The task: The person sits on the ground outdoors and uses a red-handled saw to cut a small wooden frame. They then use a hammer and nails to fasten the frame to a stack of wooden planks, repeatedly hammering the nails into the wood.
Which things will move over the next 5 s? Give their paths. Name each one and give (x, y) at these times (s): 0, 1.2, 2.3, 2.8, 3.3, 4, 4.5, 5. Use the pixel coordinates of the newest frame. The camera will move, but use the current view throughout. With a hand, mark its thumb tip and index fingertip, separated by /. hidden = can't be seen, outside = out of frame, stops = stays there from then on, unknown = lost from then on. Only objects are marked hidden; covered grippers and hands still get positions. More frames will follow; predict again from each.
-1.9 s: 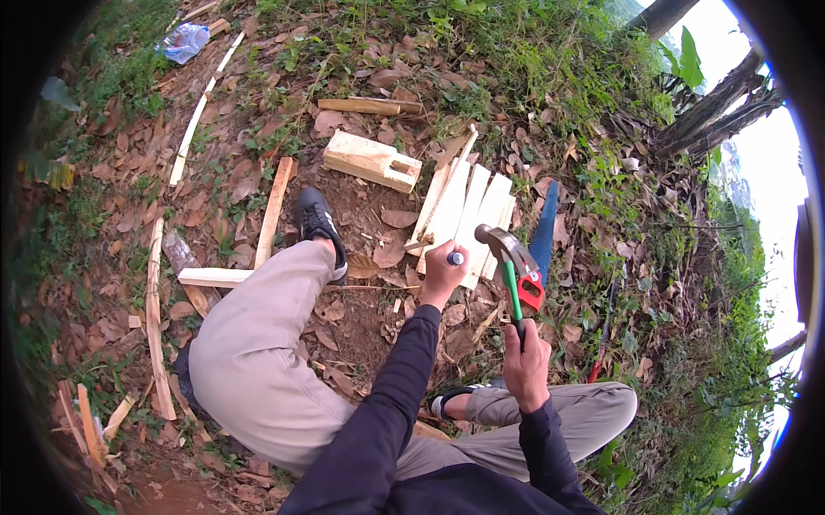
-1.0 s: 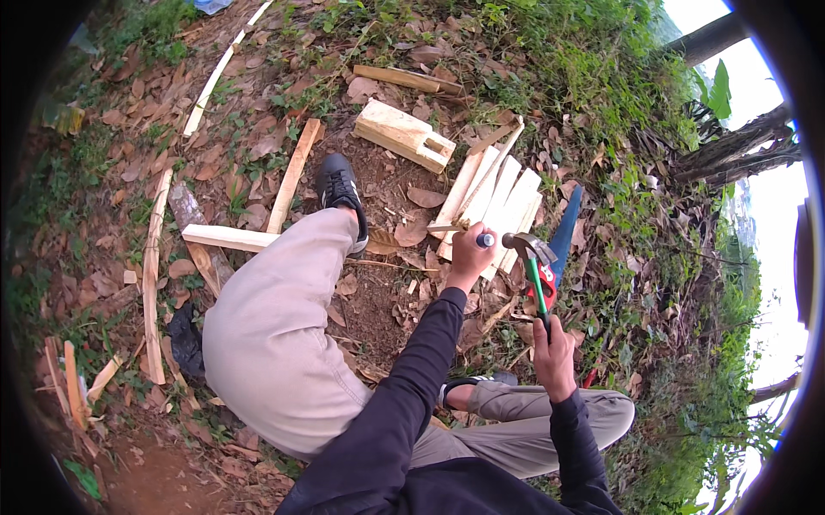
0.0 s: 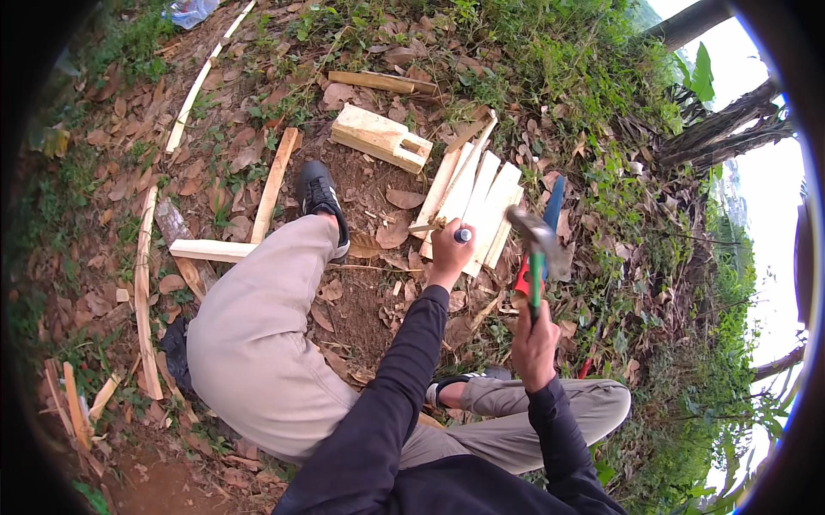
claw hammer with green and black handle: (536, 267) (550, 304) (554, 304) (553, 304) (539, 305) (555, 303) (505, 292) (522, 278)
blue-handled screwdriver: (460, 236) (468, 263) (470, 257) (473, 253) (480, 256) (479, 249) stops
left hand: (469, 224)/(464, 235) (494, 271)/(492, 271) (498, 247)/(488, 258) (493, 242)/(484, 253) (493, 246)/(482, 256) (488, 237)/(480, 246) stops
right hand: (519, 307)/(525, 314) (530, 340)/(520, 353) (535, 336)/(524, 352) (535, 336)/(525, 352) (522, 340)/(516, 353) (528, 330)/(530, 339) (505, 324)/(514, 334) (517, 318)/(520, 328)

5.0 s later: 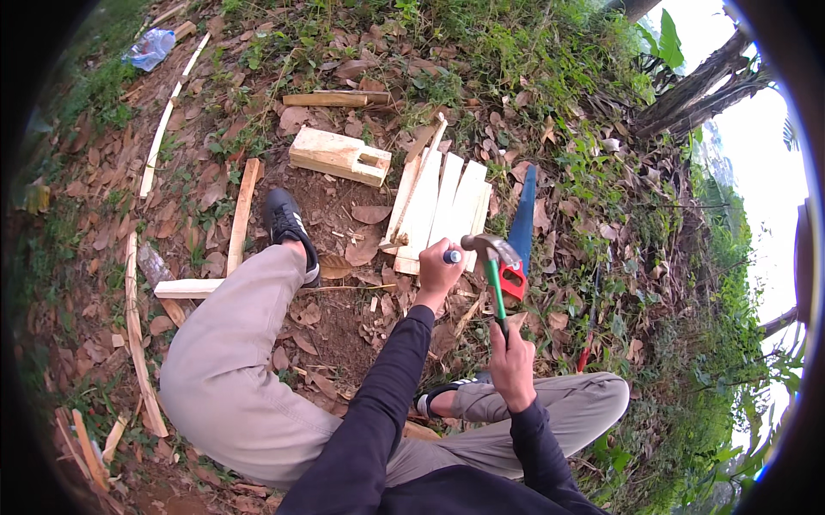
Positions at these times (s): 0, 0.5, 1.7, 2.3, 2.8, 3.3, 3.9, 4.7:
claw hammer with green and black handle: (495, 282) (533, 274) (559, 276) (554, 277) (550, 277) (538, 277) (504, 288) (544, 304)
blue-handled screwdriver: (449, 256) (448, 258) (415, 229) (403, 242) (401, 245) (405, 251) (432, 256) (434, 257)
left hand: (458, 244)/(451, 254) (458, 243)/(450, 255) (435, 216)/(425, 235) (419, 227)/(414, 247) (417, 227)/(411, 249) (422, 236)/(414, 254) (442, 242)/(435, 255) (442, 245)/(438, 255)
right hand: (494, 323)/(500, 333) (522, 313)/(517, 323) (539, 317)/(528, 326) (537, 318)/(529, 327) (535, 318)/(526, 327) (524, 319)/(517, 327) (506, 327)/(517, 337) (516, 330)/(527, 340)

